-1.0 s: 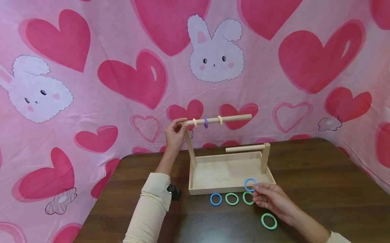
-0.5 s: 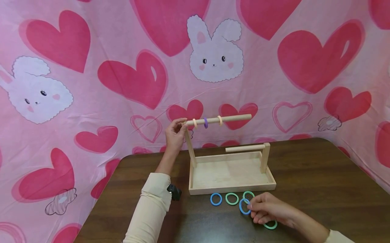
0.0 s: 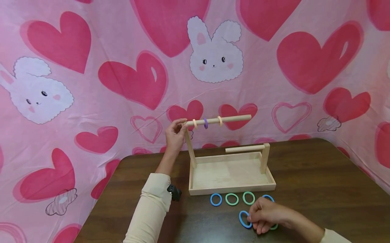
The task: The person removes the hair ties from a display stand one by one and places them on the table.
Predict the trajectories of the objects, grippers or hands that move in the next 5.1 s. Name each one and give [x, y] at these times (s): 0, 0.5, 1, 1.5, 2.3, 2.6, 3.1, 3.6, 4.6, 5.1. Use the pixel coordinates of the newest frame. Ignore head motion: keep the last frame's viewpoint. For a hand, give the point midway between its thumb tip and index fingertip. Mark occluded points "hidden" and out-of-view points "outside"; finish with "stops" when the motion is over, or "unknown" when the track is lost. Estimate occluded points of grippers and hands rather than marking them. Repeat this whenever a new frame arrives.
peach hair tie: [221, 122] [221, 122] [221, 122] [221, 122] [221, 122] [221, 122] [220, 121] [221, 120] [230, 119] [234, 118]
right hand: [251, 226] [251, 221] [249, 201] [241, 168] [228, 130] [225, 125] [221, 124] [221, 123] [232, 121] [237, 120]

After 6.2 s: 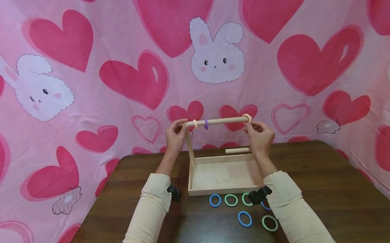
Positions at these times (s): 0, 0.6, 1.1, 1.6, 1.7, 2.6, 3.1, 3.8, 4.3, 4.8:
peach hair tie: [247, 119] [253, 120] [256, 122] [255, 125] [254, 126] [249, 142] [245, 158] [236, 180] [231, 201] [228, 214]
right hand: [249, 122] [256, 122] [259, 124] [258, 128] [258, 130] [253, 145] [251, 162] [240, 185] [236, 206] [232, 218]

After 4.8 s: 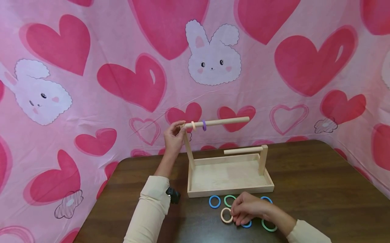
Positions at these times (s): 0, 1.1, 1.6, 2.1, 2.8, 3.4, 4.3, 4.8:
right hand: [232, 219] [231, 217] [228, 199] [222, 178] [217, 146] [213, 135] [203, 128] [202, 128]

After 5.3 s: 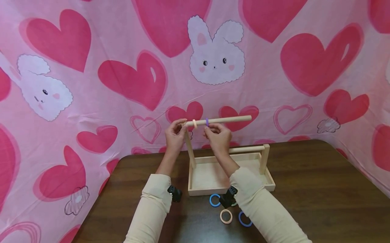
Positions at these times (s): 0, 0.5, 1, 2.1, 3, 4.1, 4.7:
purple hair tie: [207, 124] [208, 123] [210, 123] [217, 122] [227, 121] [238, 118] [245, 118]
right hand: [206, 126] [207, 125] [209, 125] [216, 125] [226, 124] [238, 120] [244, 120]

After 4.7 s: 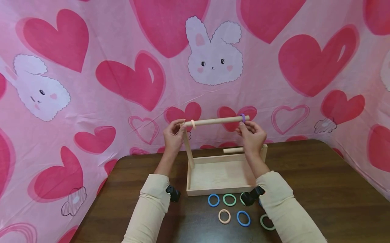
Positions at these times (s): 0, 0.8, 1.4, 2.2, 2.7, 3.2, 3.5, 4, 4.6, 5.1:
purple hair tie: [243, 119] [251, 118] [254, 122] [254, 132] [247, 147] [240, 165] [237, 174] [230, 190] [218, 222] [216, 237]
right hand: [242, 121] [250, 121] [256, 124] [255, 135] [249, 149] [243, 169] [240, 178] [232, 194] [221, 226] [220, 242]

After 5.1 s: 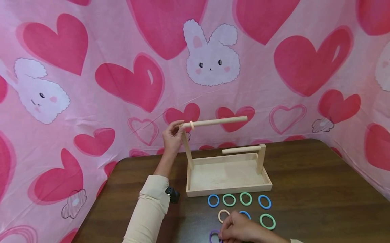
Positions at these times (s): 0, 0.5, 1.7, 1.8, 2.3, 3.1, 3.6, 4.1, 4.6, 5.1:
right hand: [220, 242] outside [222, 217] [222, 209] [216, 173] [208, 141] [205, 135] [198, 131] [192, 129] [191, 129]

